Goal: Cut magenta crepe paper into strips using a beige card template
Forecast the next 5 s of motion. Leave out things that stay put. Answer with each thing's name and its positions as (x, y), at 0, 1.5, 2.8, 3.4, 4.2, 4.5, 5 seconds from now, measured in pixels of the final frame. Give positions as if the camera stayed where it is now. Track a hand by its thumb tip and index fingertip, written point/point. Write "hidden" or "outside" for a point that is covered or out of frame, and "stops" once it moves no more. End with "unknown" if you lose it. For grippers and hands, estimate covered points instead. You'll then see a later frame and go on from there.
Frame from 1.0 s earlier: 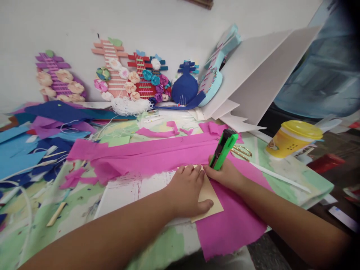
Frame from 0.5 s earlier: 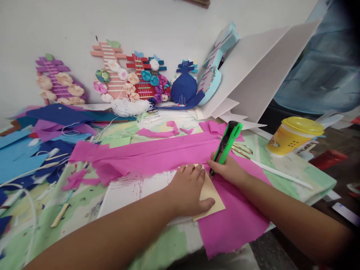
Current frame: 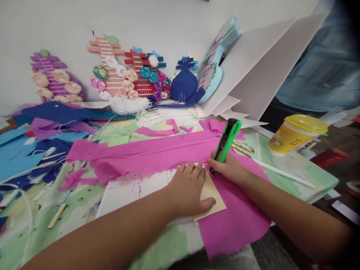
left hand: (215, 202)/(206, 170) (215, 201)/(206, 170) (215, 202)/(206, 170) (215, 201)/(206, 170) (215, 201)/(206, 170) (215, 202)/(206, 170) (213, 203)/(208, 182)

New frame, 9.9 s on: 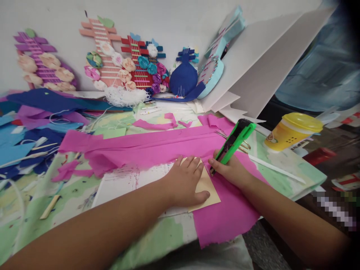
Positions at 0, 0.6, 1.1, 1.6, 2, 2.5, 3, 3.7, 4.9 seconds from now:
green and black utility knife: (233, 143) (232, 144) (229, 144) (234, 141) (230, 144) (231, 145) (229, 155) (232, 143) (232, 146)
right hand: (207, 161)/(215, 165) (208, 159)/(215, 165) (207, 161)/(214, 167) (211, 156)/(216, 163) (208, 162)/(216, 167) (208, 162)/(217, 167) (207, 168)/(217, 172) (211, 162)/(219, 168) (209, 165)/(218, 171)

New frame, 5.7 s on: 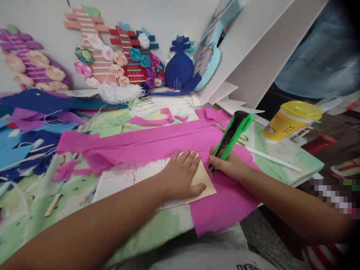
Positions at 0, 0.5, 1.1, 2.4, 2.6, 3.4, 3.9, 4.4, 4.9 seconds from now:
green and black utility knife: (231, 138) (241, 146) (237, 146) (228, 148) (239, 144) (229, 147) (232, 149) (236, 148) (236, 152)
left hand: (205, 187)/(200, 159) (204, 192)/(208, 174) (204, 197)/(207, 185) (201, 198)/(208, 186) (202, 198)/(210, 184) (203, 206)/(210, 195) (203, 206)/(210, 192) stops
right hand: (206, 159)/(213, 163) (213, 162)/(217, 169) (213, 161)/(214, 169) (206, 165)/(217, 173) (212, 160)/(217, 168) (209, 164)/(216, 171) (210, 167)/(219, 175) (209, 166)/(217, 173) (209, 170)/(218, 175)

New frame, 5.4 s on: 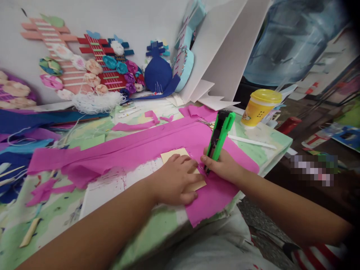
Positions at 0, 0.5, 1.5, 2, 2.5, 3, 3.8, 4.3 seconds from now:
green and black utility knife: (219, 139) (221, 138) (220, 142) (226, 137) (250, 135) (236, 126) (237, 129) (238, 131)
beige card template: (187, 169) (187, 169) (187, 169) (187, 169) (169, 152) (148, 160) (119, 172) (119, 172)
left hand: (195, 194)/(205, 181) (196, 194)/(204, 180) (195, 193)/(205, 181) (195, 194)/(203, 179) (159, 169)/(161, 176) unknown
right hand: (198, 159)/(207, 165) (200, 157)/(208, 164) (198, 164)/(210, 168) (204, 155)/(211, 161) (220, 147)/(221, 152) (237, 135)/(248, 136) (213, 129)/(219, 128) (160, 140)/(164, 127)

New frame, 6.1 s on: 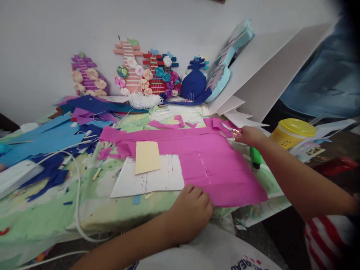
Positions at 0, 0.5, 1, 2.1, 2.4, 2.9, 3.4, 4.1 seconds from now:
gold-handled scissors: (235, 133) (234, 169) (232, 245) (221, 213) (219, 211) (224, 214) stops
large magenta crepe paper sheet: (204, 155) (205, 163) (199, 162) (194, 156) (194, 155) (195, 155) (197, 156) (199, 156)
left hand: (205, 214)/(205, 210) (205, 214)/(207, 208) (205, 208)/(206, 204) (207, 207)/(208, 199) (207, 207)/(209, 199) (207, 205)/(207, 198) (209, 210)/(211, 201) (208, 208)/(210, 197)

